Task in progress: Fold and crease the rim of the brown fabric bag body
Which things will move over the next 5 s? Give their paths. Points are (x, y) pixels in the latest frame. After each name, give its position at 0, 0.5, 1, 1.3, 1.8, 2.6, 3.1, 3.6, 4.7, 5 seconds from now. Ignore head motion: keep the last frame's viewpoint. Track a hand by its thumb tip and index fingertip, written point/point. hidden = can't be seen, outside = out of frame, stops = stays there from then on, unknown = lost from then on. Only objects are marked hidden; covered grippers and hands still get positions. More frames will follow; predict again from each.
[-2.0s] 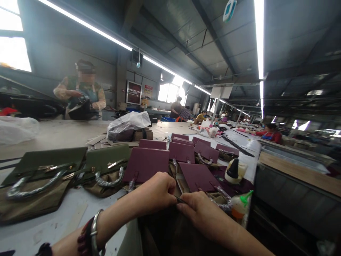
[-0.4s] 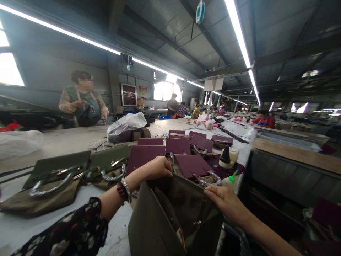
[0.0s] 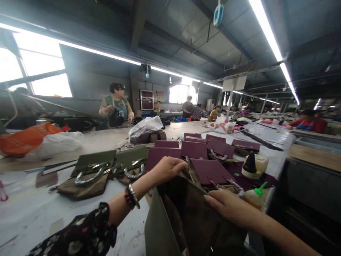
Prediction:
brown fabric bag with green flap: (189, 220) (178, 232) outside (183, 231) (194, 220) (170, 215) (170, 212) (170, 210) (173, 208) (173, 208)
left hand: (186, 166)/(185, 168) (152, 253)/(145, 208) (164, 239)/(173, 210) (162, 221)/(170, 205) (162, 204)/(171, 206) (161, 196)/(163, 194) (163, 193)/(167, 191) (164, 194)/(167, 195) (171, 192)/(172, 199) (170, 190)/(170, 197)
right hand: (206, 197)/(216, 210) (193, 211)/(203, 229) unknown

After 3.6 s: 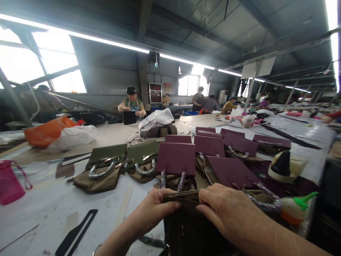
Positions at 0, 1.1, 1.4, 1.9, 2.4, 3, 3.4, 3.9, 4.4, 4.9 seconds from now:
brown fabric bag with green flap: (192, 228) (195, 226) (196, 225) (210, 230) (216, 230) (218, 235) (219, 241) (220, 237) stops
left hand: (183, 206)/(187, 205) (193, 205)/(192, 211) (191, 201)/(190, 208) (191, 202)/(189, 207) (189, 201)/(189, 204) (191, 205)/(190, 206) (191, 206)/(190, 207) (194, 208)/(193, 209) (194, 209)/(193, 208) (193, 211)/(193, 213)
right hand: (205, 205)/(204, 210) (207, 198)/(208, 202) (210, 202)/(211, 205) (231, 197)/(234, 202) (242, 211)/(242, 213) (245, 211)/(246, 215) (245, 206)/(242, 201) (242, 202)/(240, 201) stops

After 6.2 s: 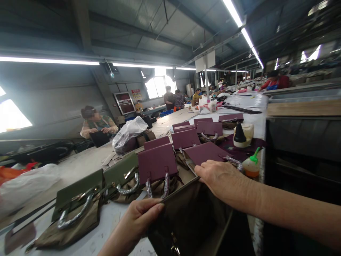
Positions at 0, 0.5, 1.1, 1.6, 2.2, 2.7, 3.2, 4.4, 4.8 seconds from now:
brown fabric bag with green flap: (193, 222) (193, 220) (194, 217) (194, 217) (196, 217) (198, 216) (199, 217) (207, 217) (210, 215)
left hand: (167, 206)/(172, 213) (168, 201)/(169, 199) (169, 202)/(170, 203) (168, 198)/(168, 197) (171, 199)/(169, 196) (176, 204)/(176, 197) (176, 202)/(177, 196) (199, 197)/(187, 211) (201, 194)/(185, 206)
right hand: (201, 175)/(200, 178) (201, 175)/(200, 178) (203, 175)/(200, 178) (204, 175)/(201, 178) (205, 175)/(202, 178) (211, 175)/(204, 179) stops

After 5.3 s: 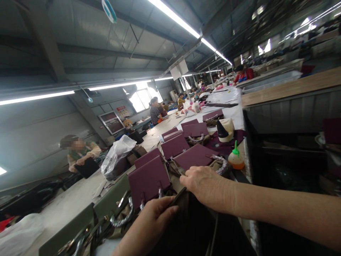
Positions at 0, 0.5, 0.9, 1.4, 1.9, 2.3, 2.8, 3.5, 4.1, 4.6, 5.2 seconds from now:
brown fabric bag with green flap: (193, 229) (195, 234) (194, 234) (198, 226) (200, 224) (198, 232) (202, 227) (201, 225) (202, 229) (197, 243) (203, 236)
left hand: (181, 208)/(186, 209) (181, 207)/(181, 218) (181, 206)/(181, 216) (186, 206)/(187, 214) (189, 203)/(187, 215) (188, 203)/(185, 216) (190, 200)/(184, 218) (192, 199)/(198, 202) (191, 202)/(194, 211) (179, 210)/(185, 219) (180, 222)/(189, 229)
right hand: (192, 184)/(188, 188) (189, 184)/(187, 188) (188, 184)/(186, 187) (191, 184)/(188, 188) (191, 186)/(189, 189) (190, 186)/(189, 189) (191, 187)/(189, 189) (191, 187)/(190, 190) (191, 191)/(188, 188) (215, 214)/(200, 185) (213, 185)/(197, 185)

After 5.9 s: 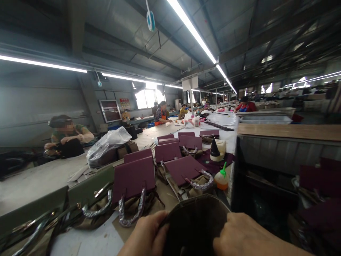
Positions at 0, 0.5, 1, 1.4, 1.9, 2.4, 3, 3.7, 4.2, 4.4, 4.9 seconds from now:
brown fabric bag with green flap: (194, 229) (189, 227) (187, 223) (185, 223) (180, 232) (183, 233) (187, 232) (188, 233) (188, 230) stops
left hand: (174, 224)/(180, 223) (175, 214)/(181, 214) (173, 213)/(180, 213) (171, 211)/(177, 211) (168, 208)/(176, 212) (172, 211)/(179, 213) (176, 213)/(185, 203) (180, 213)/(186, 209) (185, 204)/(188, 196) (182, 203)/(188, 200) (176, 199)/(184, 201)

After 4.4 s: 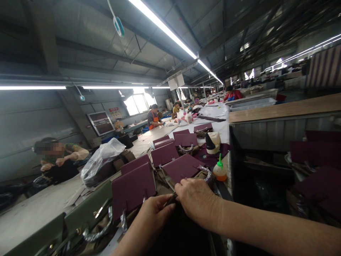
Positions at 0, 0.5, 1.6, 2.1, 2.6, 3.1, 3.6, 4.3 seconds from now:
brown fabric bag with green flap: (188, 233) (186, 235) (190, 222) (188, 218) (185, 228) (185, 227) (184, 225) (185, 223)
left hand: (178, 207)/(185, 203) (172, 205)/(181, 204) (170, 198)/(179, 189) (169, 195)/(177, 196) (169, 202)/(178, 206) (167, 205)/(176, 208) (167, 203)/(179, 204) (169, 203)/(178, 206)
right hand: (180, 195)/(180, 195) (182, 204)/(179, 196) (198, 191)/(204, 198) (199, 189)/(205, 199) (191, 192)/(183, 194) (186, 189)/(184, 192) (185, 188)/(184, 190) (187, 193)/(179, 183)

